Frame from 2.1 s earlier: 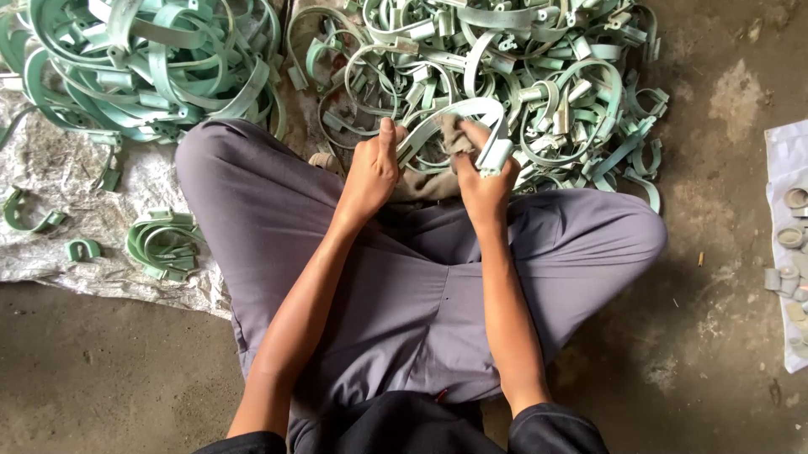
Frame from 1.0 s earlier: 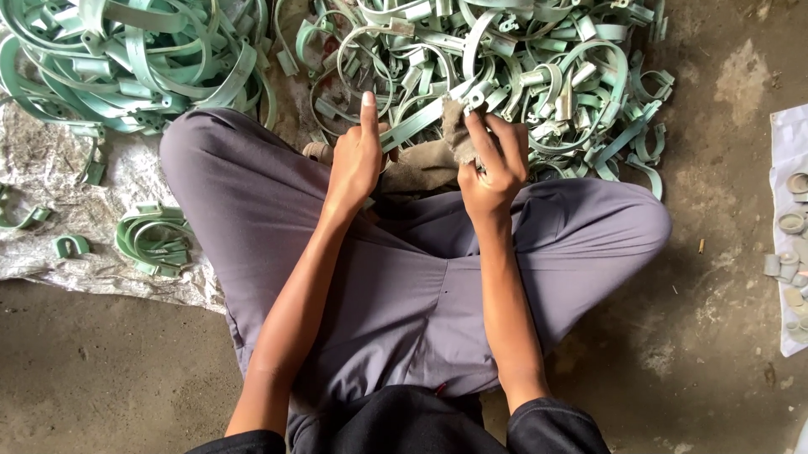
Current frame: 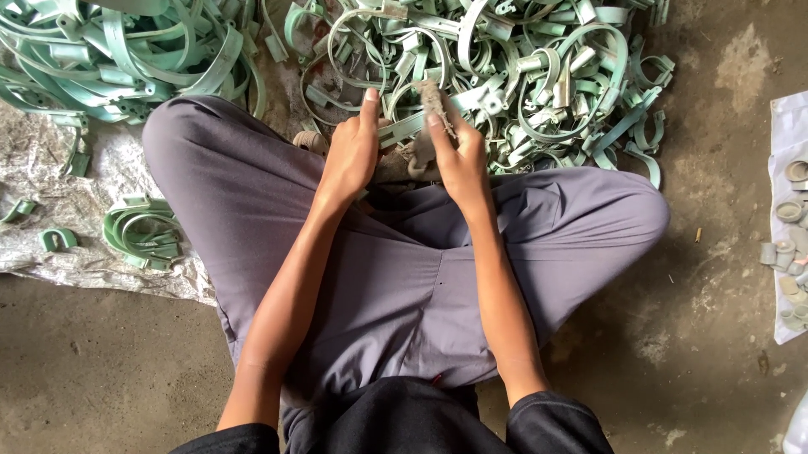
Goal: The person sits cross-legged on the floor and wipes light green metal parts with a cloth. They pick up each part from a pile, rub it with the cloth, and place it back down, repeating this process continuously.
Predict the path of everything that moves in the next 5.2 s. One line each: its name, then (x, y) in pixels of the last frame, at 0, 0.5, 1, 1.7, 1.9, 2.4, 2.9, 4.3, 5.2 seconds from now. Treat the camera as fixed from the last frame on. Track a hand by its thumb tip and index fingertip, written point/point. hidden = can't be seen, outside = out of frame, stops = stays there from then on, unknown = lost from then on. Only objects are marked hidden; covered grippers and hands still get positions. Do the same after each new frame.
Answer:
gray-brown wiping cloth: (423, 136) (445, 151) (467, 131) (413, 134) (440, 134) (407, 162) (408, 171) (480, 154) (424, 152)
light green curved clamp: (417, 124) (416, 110) (429, 100) (447, 81) (437, 78) (435, 84) (430, 88) (441, 110) (429, 101)
left hand: (371, 91)/(378, 159) (352, 82)/(396, 142) (361, 83)/(394, 153) (388, 98)/(389, 155) (374, 95)/(382, 152) (373, 96)/(381, 154) (360, 96)/(391, 145) (389, 107)/(380, 60) (409, 141)/(416, 144)
right hand: (430, 118)/(436, 89) (466, 124)/(452, 143) (479, 119)/(478, 116) (417, 144)/(411, 115) (425, 151)/(434, 121) (426, 171)/(415, 91) (418, 174)/(394, 109) (459, 173)/(478, 138) (436, 148)/(419, 129)

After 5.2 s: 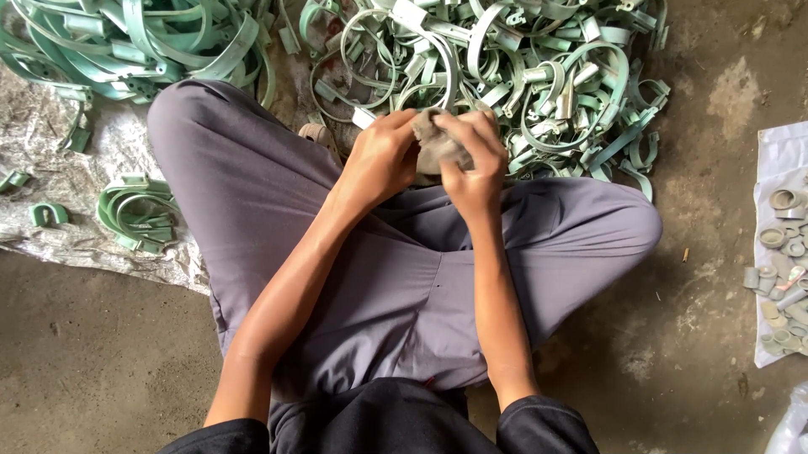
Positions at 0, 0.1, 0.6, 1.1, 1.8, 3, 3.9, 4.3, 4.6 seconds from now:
gray-brown wiping cloth: (437, 144) (450, 139) (499, 128) (510, 126) (503, 137) (496, 162) (518, 139) (515, 124) (543, 115)
light green curved clamp: (444, 95) (452, 96) (482, 140) (498, 176) (501, 181) outside hidden hidden hidden
light green curved clamp: (353, 25) (353, 25) (353, 25) (353, 25) (353, 25) (353, 25) outside outside (440, 68)
left hand: (422, 133)/(429, 136) (419, 132)/(427, 141) (441, 144)/(436, 164) (473, 183)/(467, 184) (475, 185)/(459, 194) outside (351, 44)/(351, 32) (363, 20)/outside (400, 88)/(409, 53)
right hand: (448, 142)/(434, 120) (463, 127)/(453, 112) (518, 133)/(516, 96) (538, 122)/(532, 90) (532, 121)/(526, 100) (536, 121)/(537, 127) (531, 112)/(529, 121) (549, 118)/(534, 122) (619, 94)/(617, 63)

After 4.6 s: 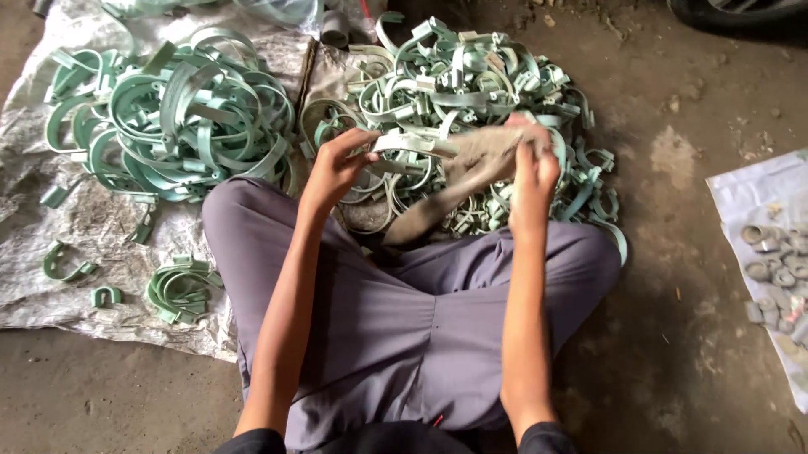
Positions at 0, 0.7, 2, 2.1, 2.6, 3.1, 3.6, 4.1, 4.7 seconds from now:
gray-brown wiping cloth: (477, 161) (412, 175) (397, 175) (399, 174) (400, 185) (401, 175) (403, 176) (400, 178) (417, 181)
light green curved clamp: (407, 143) (379, 156) (382, 151) (381, 145) (390, 140) (391, 135) (396, 133) (397, 132) (405, 134)
left hand: (381, 157)/(385, 135) (371, 158)/(377, 158) (378, 159)/(375, 149) (378, 154)/(374, 140) (386, 136)/(378, 126) (383, 131)/(371, 121) (392, 134)/(375, 120) (392, 130)/(373, 115) (386, 130)/(372, 114)
right hand: (520, 142)/(514, 125) (457, 178)/(432, 165) (424, 179)/(421, 177) (423, 180)/(420, 180) (416, 182)/(408, 186) (416, 184)/(411, 173) (419, 178)/(412, 192) (422, 188)/(415, 183) (435, 174)/(424, 186)

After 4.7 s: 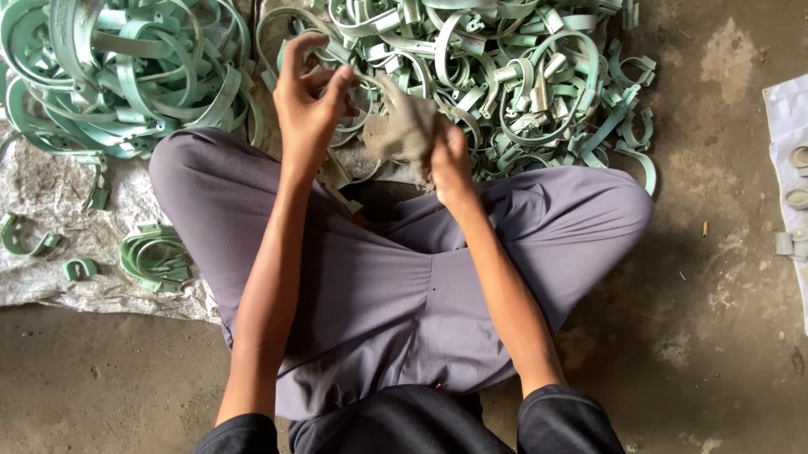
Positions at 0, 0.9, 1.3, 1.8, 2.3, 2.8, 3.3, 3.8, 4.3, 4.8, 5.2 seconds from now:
gray-brown wiping cloth: (404, 129) (434, 120) (454, 111) (433, 119) (430, 111) (423, 95) (428, 103) (432, 116) (433, 115) (498, 98) (429, 115)
light green curved clamp: (371, 83) (381, 130) (391, 109) (391, 122) (389, 120) (390, 124) (393, 127) (396, 118) (400, 123) (391, 107) (393, 137)
left hand: (352, 68)/(329, 45) (356, 96)/(346, 39) (360, 100)/(352, 55) (407, 127)/(400, 108) (408, 119)/(398, 93) (411, 132)/(401, 96) (416, 132)/(407, 93) (419, 124)/(408, 89) (412, 133)/(415, 98) (372, 107)/(339, 50) (358, 110)/(351, 47)
right hand: (427, 119)/(414, 134) (472, 120)/(457, 129) (479, 122)/(460, 135) (457, 124)/(440, 131) (447, 125)/(432, 126) (441, 128)/(424, 136) (448, 125)/(436, 110) (447, 126)/(439, 111) (452, 121)/(442, 104) (540, 104)/(522, 77) (451, 131)/(435, 154)

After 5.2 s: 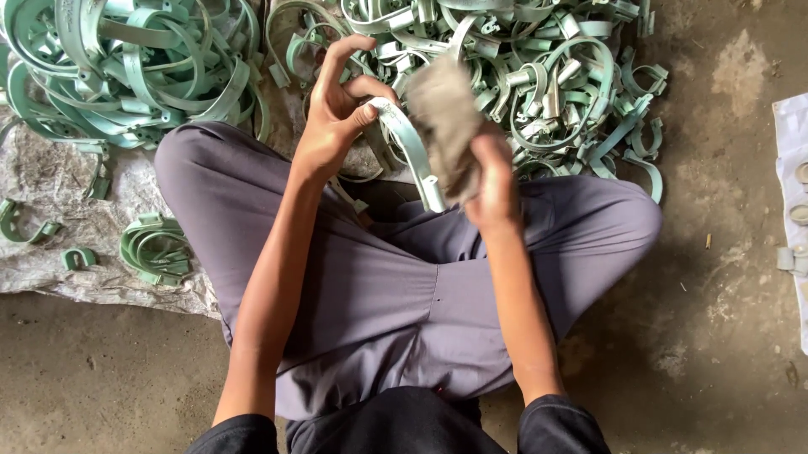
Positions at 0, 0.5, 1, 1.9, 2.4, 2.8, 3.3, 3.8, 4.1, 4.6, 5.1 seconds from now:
gray-brown wiping cloth: (447, 120) (388, 164) (439, 110) (423, 107) (422, 126) (421, 122) (464, 136) (432, 142) (443, 133) (452, 123) (440, 129)
light green curved clamp: (409, 141) (420, 122) (452, 109) (410, 116) (401, 139) (400, 138) (415, 73) (441, 102) (449, 112) (470, 109) (477, 82)
left hand: (376, 112)/(370, 47) (381, 94)/(382, 53) (442, 154)/(426, 122) (400, 126)/(391, 126) (382, 138)/(393, 127) (378, 149)/(389, 129) (373, 106)/(367, 106) (405, 125)/(397, 124) (419, 133)/(406, 131) (436, 143)/(429, 117) (415, 165)/(425, 145)
right hand: (468, 137)/(451, 160) (433, 148)/(418, 147) (445, 120)/(454, 110) (421, 135)/(407, 131) (427, 146)/(405, 128) (426, 145)/(408, 130) (493, 119)/(492, 106) (454, 126)/(442, 111) (472, 124)/(462, 106) (486, 120)/(479, 98) (476, 124)/(472, 115)

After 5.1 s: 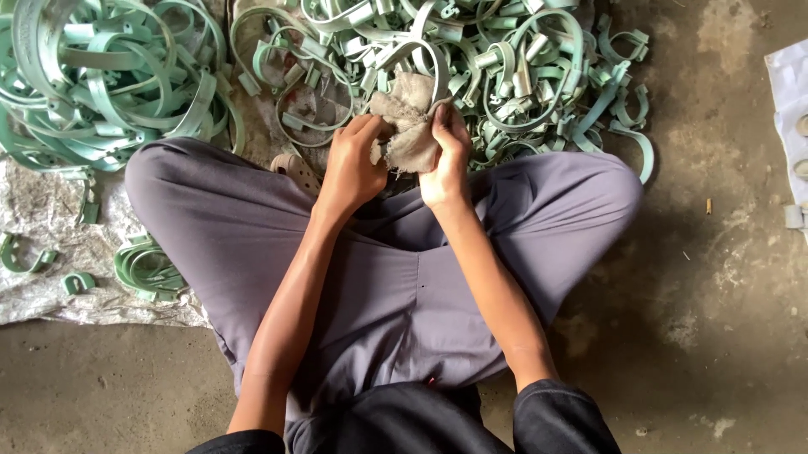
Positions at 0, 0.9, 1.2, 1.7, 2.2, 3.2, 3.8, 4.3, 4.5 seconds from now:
gray-brown wiping cloth: (409, 121) (417, 118) (421, 118) (405, 107) (409, 111) (414, 96) (442, 103) (403, 110) (444, 103)
light green curved clamp: (437, 69) (439, 71) (439, 70) (437, 74) (441, 75) (406, 130) (417, 138) (391, 147) (421, 137)
left hand: (384, 160)/(389, 138) (402, 163)/(396, 147) (385, 160)/(395, 146) (376, 164)/(391, 143) (391, 158)/(393, 144) (378, 160)/(386, 135) (384, 165)/(388, 150) (387, 157)/(390, 144) (387, 166)/(393, 152)
right hand: (443, 113)/(439, 103) (453, 98)/(437, 99) (462, 100)/(449, 85) (431, 113)/(430, 94) (445, 105)/(436, 119) (432, 110)/(433, 76) (470, 109)/(470, 78) (398, 137)/(392, 123) (474, 98)/(459, 83)

